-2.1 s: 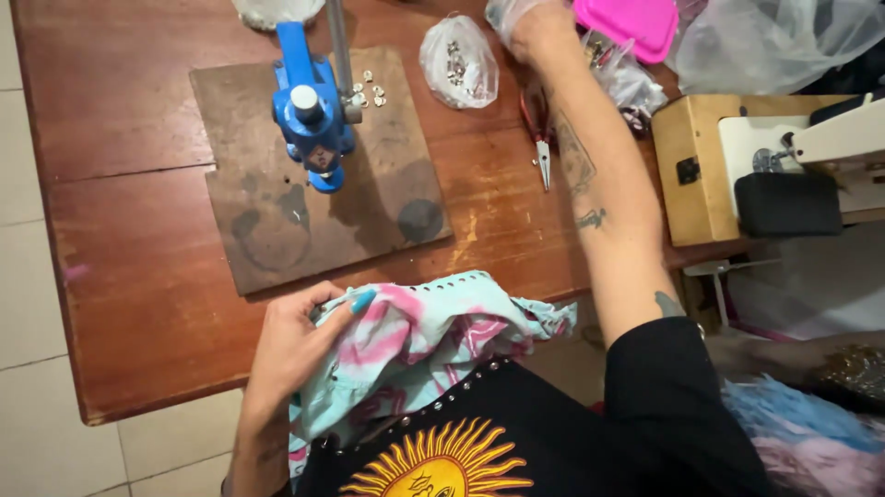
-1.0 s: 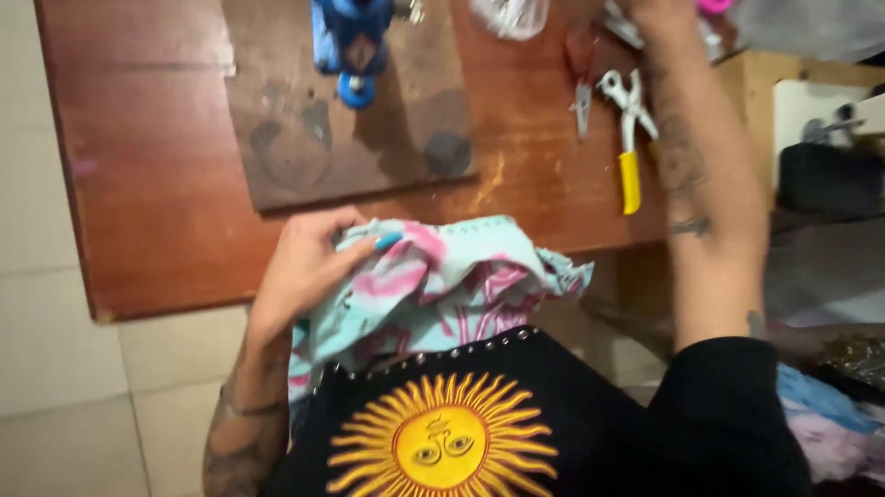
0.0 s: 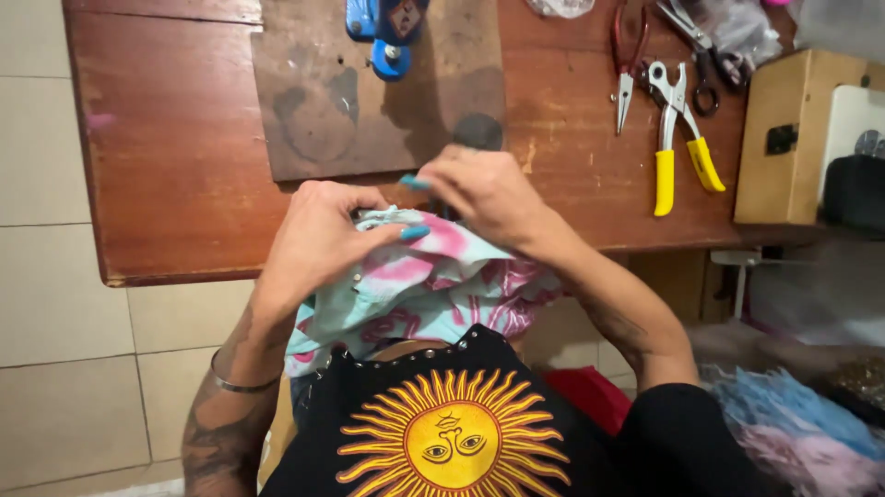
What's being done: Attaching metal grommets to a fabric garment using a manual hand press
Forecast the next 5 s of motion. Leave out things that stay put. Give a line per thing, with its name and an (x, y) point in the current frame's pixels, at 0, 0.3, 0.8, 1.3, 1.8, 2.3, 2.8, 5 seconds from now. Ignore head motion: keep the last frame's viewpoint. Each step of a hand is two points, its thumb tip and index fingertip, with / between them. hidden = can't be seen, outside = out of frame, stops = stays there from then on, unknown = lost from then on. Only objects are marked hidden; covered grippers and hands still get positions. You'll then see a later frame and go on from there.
mint and pink painted garment: (415, 283) (412, 285) (403, 295) (403, 295) (402, 297) (406, 295) (417, 297) (438, 293)
left hand: (409, 240)/(395, 228) (404, 223)/(382, 219) (406, 239)/(396, 228) (396, 240)/(392, 231) (403, 244)/(389, 238) (400, 246)/(383, 238) (413, 256)/(414, 252) (427, 259)/(398, 280)
right hand: (427, 176)/(422, 175) (401, 195)/(400, 201) (402, 215)/(399, 220) (401, 224)/(394, 224) (400, 221)/(399, 229) (399, 225)/(407, 234) (413, 229)/(435, 235) outside

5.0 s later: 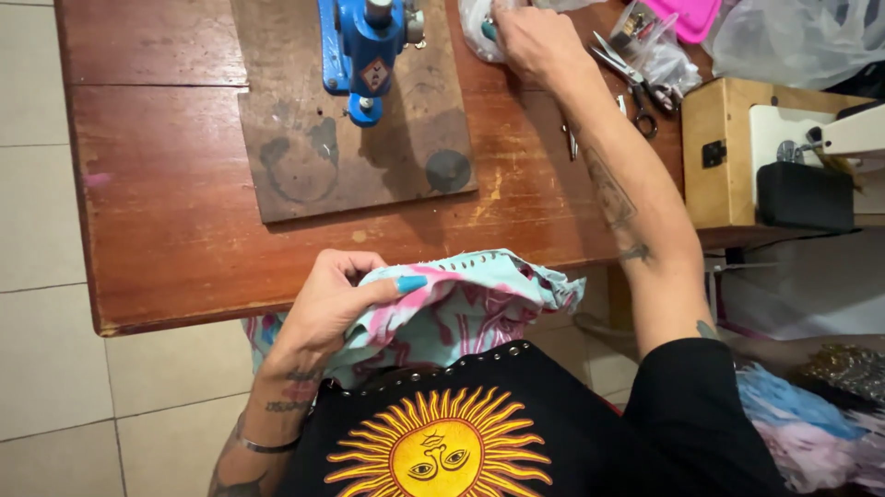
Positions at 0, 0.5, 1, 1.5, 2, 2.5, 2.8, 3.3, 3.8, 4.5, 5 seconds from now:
mint and pink painted garment: (429, 315) (423, 319) (428, 320) (426, 314) (403, 333) (395, 342) (396, 341) (323, 350) (319, 351) (396, 355) (391, 277)
small silver grommet: hidden hidden hidden hidden hidden (417, 273) hidden hidden hidden hidden (383, 135)
left hand: (416, 284)/(391, 306) (415, 285)/(385, 311) (420, 287)/(387, 314) (412, 274)/(403, 286) (424, 273)/(423, 281) (412, 276)/(419, 283) (412, 290)/(410, 292) (413, 300)/(406, 304) (416, 314)/(411, 320) (426, 332)/(417, 334) (364, 158)/(374, 154)
right hand: (505, 32)/(508, 23) (489, 28)/(503, 27) (498, 17)/(516, 8) (495, 130)/(484, 128) (440, 272)/(432, 264) (437, 267)/(430, 267) (446, 291)/(437, 281) (438, 300)/(425, 294) (433, 304)/(427, 305) (454, 306)/(425, 277) (426, 125)/(440, 148)

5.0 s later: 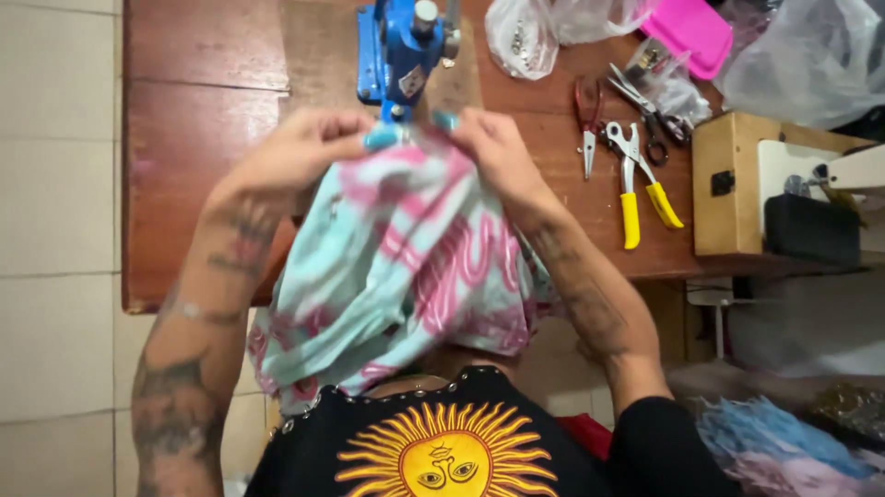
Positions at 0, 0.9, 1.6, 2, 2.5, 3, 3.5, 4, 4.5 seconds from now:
mint and pink painted garment: (404, 269) (396, 238) (398, 241) (396, 238) (398, 239) (398, 235) (398, 246) (396, 245) (403, 247)
small silver grommet: (407, 135) hidden (400, 111) hidden hidden hidden (399, 108) hidden hidden
left hand: (389, 153)/(398, 151) (378, 107)/(375, 100) (372, 103)/(373, 92) (367, 99)/(369, 79) (367, 104)/(367, 80) (378, 96)/(369, 83) (390, 129)/(395, 92) (391, 110)/(398, 97) (399, 114)/(399, 94)
right hand: (446, 130)/(458, 152) (434, 101)/(450, 127) (426, 108)/(444, 132) (434, 99)/(450, 124) (433, 99)/(448, 129) (428, 110)/(443, 135) (425, 109)/(433, 131) (429, 102)/(437, 114) (426, 113)/(424, 124)

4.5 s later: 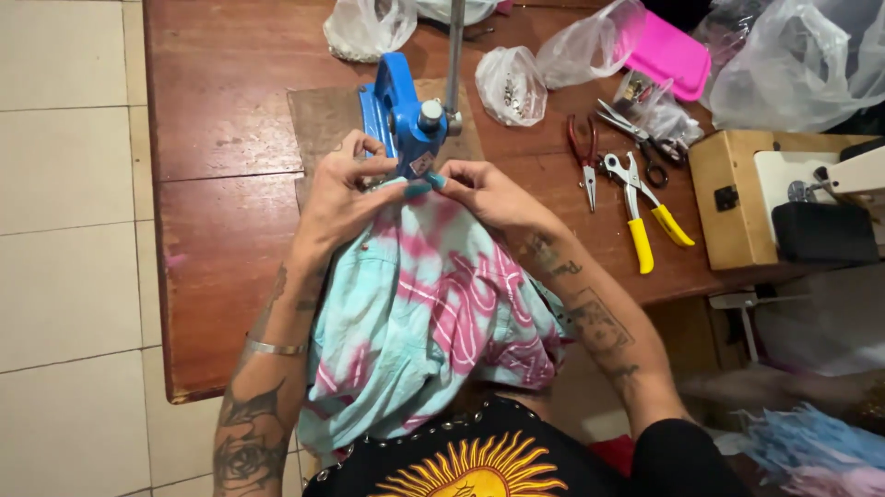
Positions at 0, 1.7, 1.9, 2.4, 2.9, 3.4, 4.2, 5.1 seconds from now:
mint and pink painted garment: (426, 311) (410, 334) (414, 335) (428, 318) (435, 337) (462, 421) (479, 413) (433, 365)
metal lever of the blue hand press: (455, 55) (443, 223) (443, 69) (456, 47) (456, 47) hidden hidden hidden
small silver grommet: hidden hidden hidden hidden hidden hidden (407, 412) (377, 333)
left hand: (409, 189)/(407, 171) (406, 187)/(402, 175) (404, 193)/(402, 177) (374, 186)/(372, 191) (383, 214)/(386, 219) (409, 410)/(425, 389) (373, 440)/(365, 452) (278, 279)/(254, 308)
right hand: (432, 181)/(432, 191) (499, 357)/(482, 334) (458, 148)/(462, 157) (462, 206)/(464, 227) (455, 243)/(460, 249) (497, 383)/(502, 383) (599, 344)/(610, 344) (603, 227)/(606, 235)

